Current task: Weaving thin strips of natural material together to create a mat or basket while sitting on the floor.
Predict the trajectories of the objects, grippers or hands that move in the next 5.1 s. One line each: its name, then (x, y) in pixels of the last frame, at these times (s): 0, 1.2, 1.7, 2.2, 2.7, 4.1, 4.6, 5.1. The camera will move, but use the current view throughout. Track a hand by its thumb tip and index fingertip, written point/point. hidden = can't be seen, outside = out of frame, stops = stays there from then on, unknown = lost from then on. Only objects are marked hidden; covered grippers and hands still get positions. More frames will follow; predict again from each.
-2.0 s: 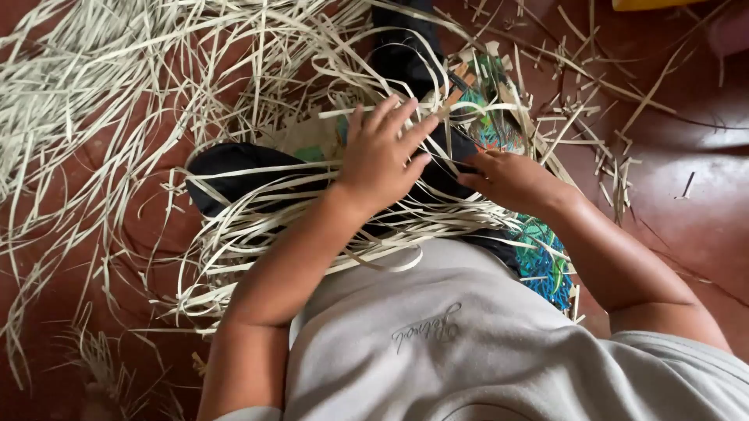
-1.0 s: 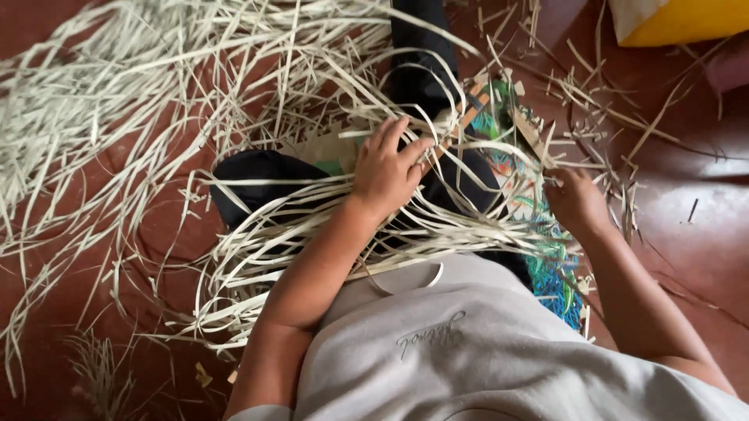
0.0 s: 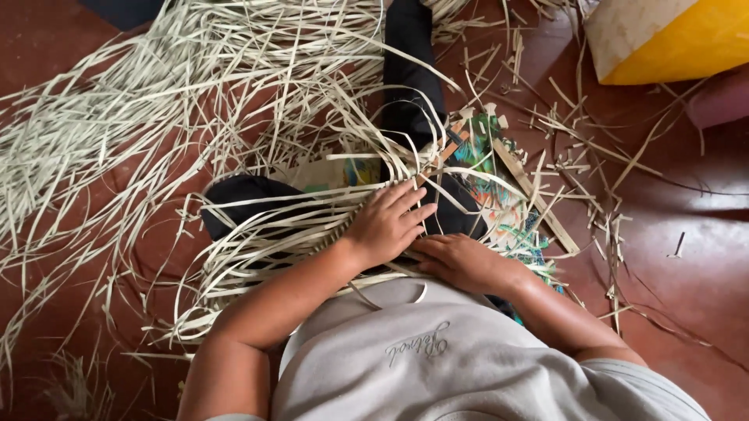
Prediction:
pale strip weaving on a wooden stick: (369, 216) (390, 229) (381, 232) (378, 226) (370, 235) (391, 212) (385, 219) (388, 223)
left hand: (425, 226)/(435, 206) (398, 201)/(399, 173) (399, 197)/(399, 170) (399, 198)/(391, 176) (387, 201)/(394, 186) (375, 203)/(370, 199) (389, 180)/(390, 165) (403, 190)/(400, 186)
right hand: (417, 267)/(407, 250) (432, 227)/(431, 194) (452, 202)/(447, 188) (415, 159)/(412, 165) (398, 168)/(408, 168) (189, 306)/(157, 276) (416, 222)/(410, 212) (413, 220)/(415, 214)

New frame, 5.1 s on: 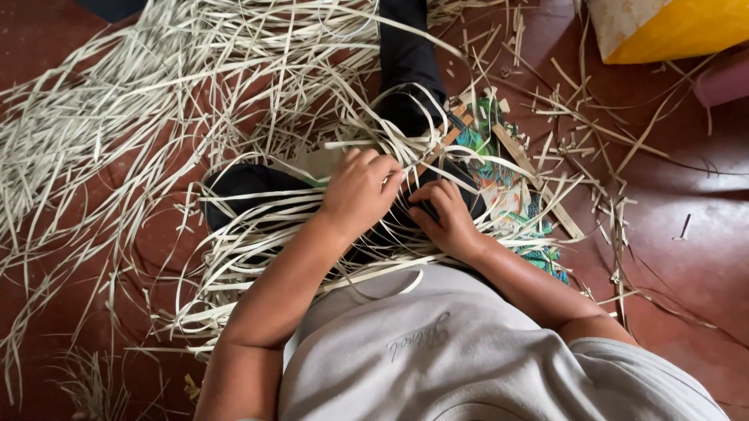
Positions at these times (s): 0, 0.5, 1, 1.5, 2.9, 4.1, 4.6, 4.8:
pale strip weaving on a wooden stick: (386, 210) (371, 216) (379, 211) (377, 212) (376, 221) (371, 220) (375, 214) (375, 211)
left hand: (401, 177)/(397, 173) (384, 177)/(380, 180) (390, 175)/(385, 170) (386, 174)/(385, 175) (393, 174)/(391, 176) (400, 172)/(396, 171) (400, 169)/(394, 178) (394, 161)/(395, 171)
right hand: (411, 207)/(413, 200) (409, 210)/(407, 200) (404, 165)/(400, 159) (405, 155)/(412, 150) (401, 200)/(402, 198) (408, 185)/(411, 175) (399, 192)/(402, 183) (447, 138)/(449, 137)

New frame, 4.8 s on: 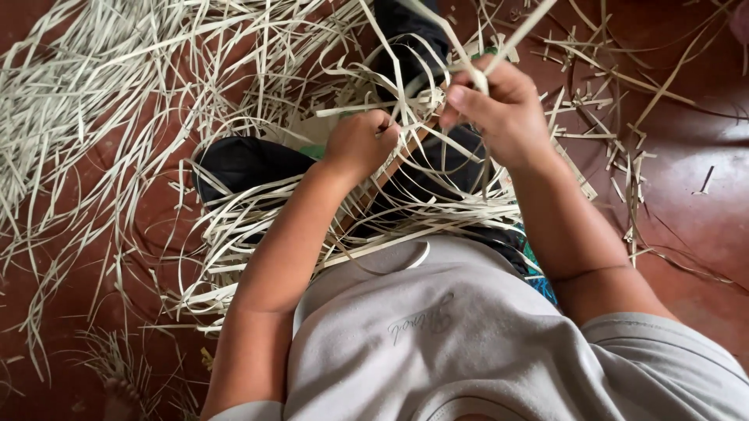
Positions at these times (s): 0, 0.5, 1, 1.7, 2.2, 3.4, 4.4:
pale strip weaving on a wooden stick: (374, 181) (377, 185) (374, 188) (375, 182) (377, 175) (380, 168) (383, 167)
left hand: (393, 124)/(395, 135) (404, 130)/(396, 136) (406, 133)/(397, 139) (405, 143)/(400, 146) (404, 132)/(397, 143) (411, 124)/(403, 101) (413, 112)/(407, 131)
right hand: (451, 94)/(454, 92) (420, 147)/(416, 144) (443, 64)/(442, 63) (407, 164)/(418, 160) (468, 110)/(468, 90) (430, 129)/(415, 117) (420, 148)/(415, 151)

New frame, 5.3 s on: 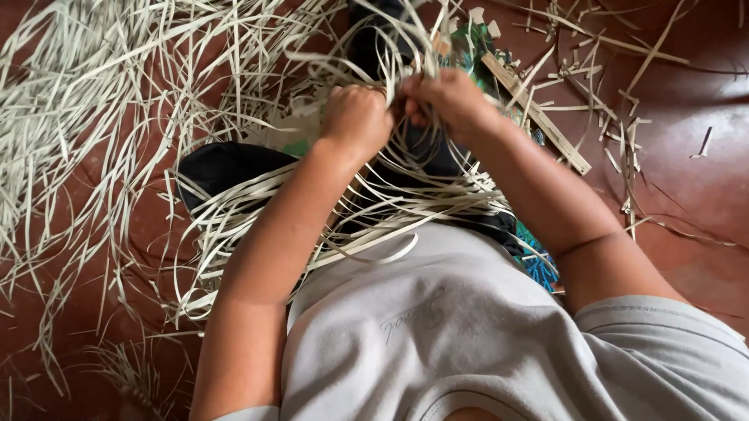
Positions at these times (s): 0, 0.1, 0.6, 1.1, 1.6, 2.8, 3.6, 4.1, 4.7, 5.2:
pale strip weaving on a wooden stick: (365, 166) (365, 165) (361, 160) (357, 161) (355, 164) (357, 156) (350, 162) (345, 167) (343, 169) (344, 184)
left hand: (386, 112)/(378, 123) (390, 113)/(385, 122) (385, 113)/(382, 119) (380, 110)/(369, 124) (397, 105)/(382, 112) (392, 78)/(390, 84) unknown
right hand: (407, 87)/(403, 93) (420, 39)/(417, 45) (397, 101)/(416, 84) (406, 100)/(413, 91) (396, 130)/(403, 131) (391, 171)/(392, 125) (471, 129)/(473, 121) (380, 21)/outside outside (388, 62)/(386, 48)

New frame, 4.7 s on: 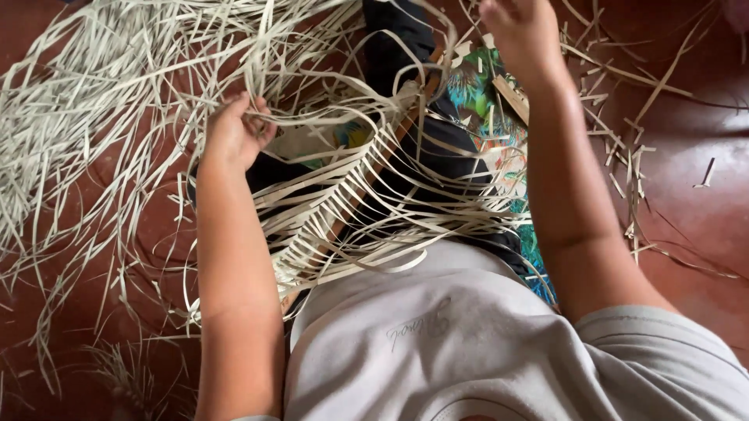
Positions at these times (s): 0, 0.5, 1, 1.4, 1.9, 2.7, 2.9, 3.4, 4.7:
pale strip weaving on a wooden stick: (357, 181) (359, 195) (384, 179) (368, 176) (361, 182) (353, 191) (354, 189) (356, 187) (363, 185)
long pale leaf strip: hidden (413, 94) (258, 229) (315, 300) stops
left hand: (241, 91)/(246, 91) (405, 158)/(413, 146) (408, 138)/(396, 140) (369, 135)/(367, 133) (358, 132)/(364, 132) (367, 132)/(374, 135) (366, 127)/(369, 132) (371, 132)/(374, 138) (377, 132)/(373, 130)
right hand: (490, 9)/(493, 14) (409, 80)/(408, 68) (306, 235)/(299, 245) (409, 89)/(400, 76) (391, 114)/(396, 106) (373, 162)/(391, 158) (371, 159)/(392, 160) (411, 113)/(412, 109) (387, 109)/(389, 115)

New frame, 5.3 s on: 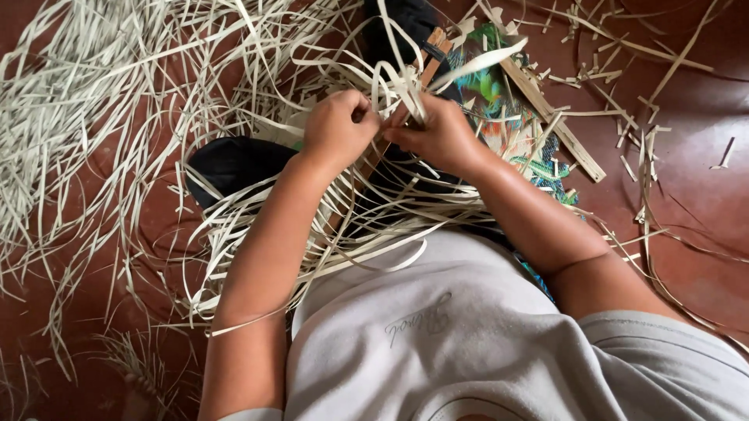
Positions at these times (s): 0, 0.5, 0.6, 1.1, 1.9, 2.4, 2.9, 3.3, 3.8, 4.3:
left hand: (375, 117)/(371, 118) (378, 111)/(372, 119) (378, 112)/(373, 120) (379, 114)/(374, 125) (392, 110)/(378, 124) (384, 107)/(382, 114) (389, 105)/(383, 117) (388, 103)/(385, 109) (392, 98)/(383, 108) (397, 117)/(387, 127)
right hand: (383, 135)/(387, 124) (406, 108)/(414, 102) (404, 124)/(403, 119) (391, 131)/(390, 132) (405, 7)/(395, 13) (400, 81)/(406, 83) (400, 128)/(400, 115) (399, 123)/(417, 141) (400, 123)/(413, 136) (427, 28)/(422, 48)

